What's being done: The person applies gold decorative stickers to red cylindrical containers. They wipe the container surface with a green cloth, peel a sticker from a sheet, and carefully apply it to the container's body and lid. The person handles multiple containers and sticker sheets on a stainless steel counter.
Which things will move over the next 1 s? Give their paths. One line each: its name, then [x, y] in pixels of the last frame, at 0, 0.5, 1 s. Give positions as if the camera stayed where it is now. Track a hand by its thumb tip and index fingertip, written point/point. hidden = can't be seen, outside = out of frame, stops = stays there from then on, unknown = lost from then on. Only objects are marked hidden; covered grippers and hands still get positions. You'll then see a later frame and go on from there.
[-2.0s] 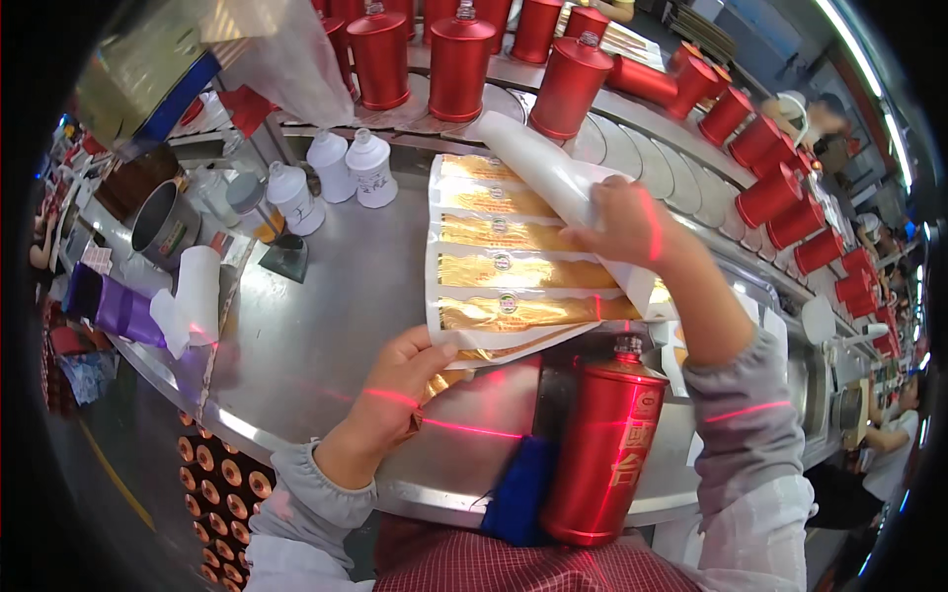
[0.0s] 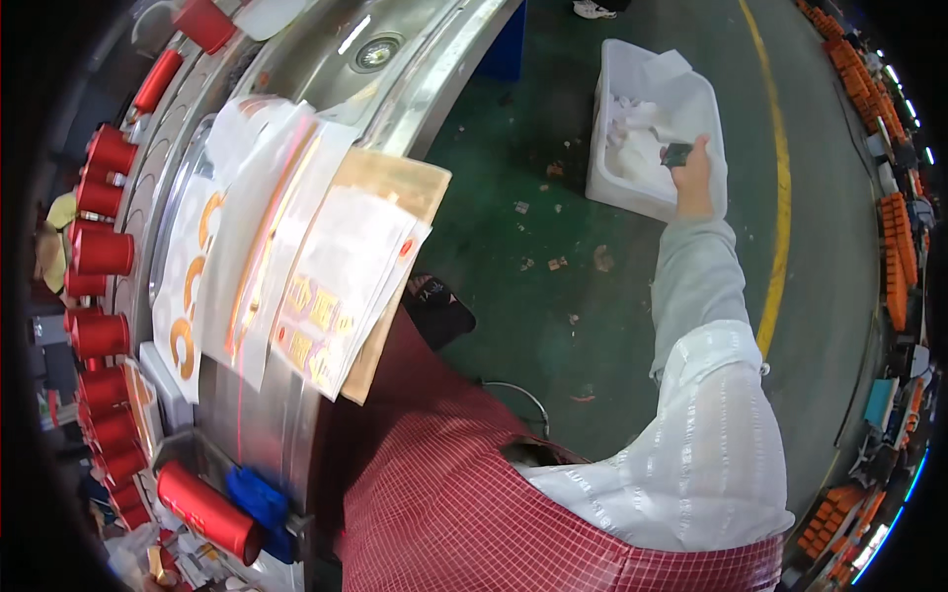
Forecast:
clear and gold sticker backing scrap: [674, 154] [622, 166] [588, 253]
white plastic waste bin: [655, 130] [655, 135] [590, 209]
right hand: [687, 138]/[683, 141] [594, 188]/[604, 172] [594, 342]/[597, 332]

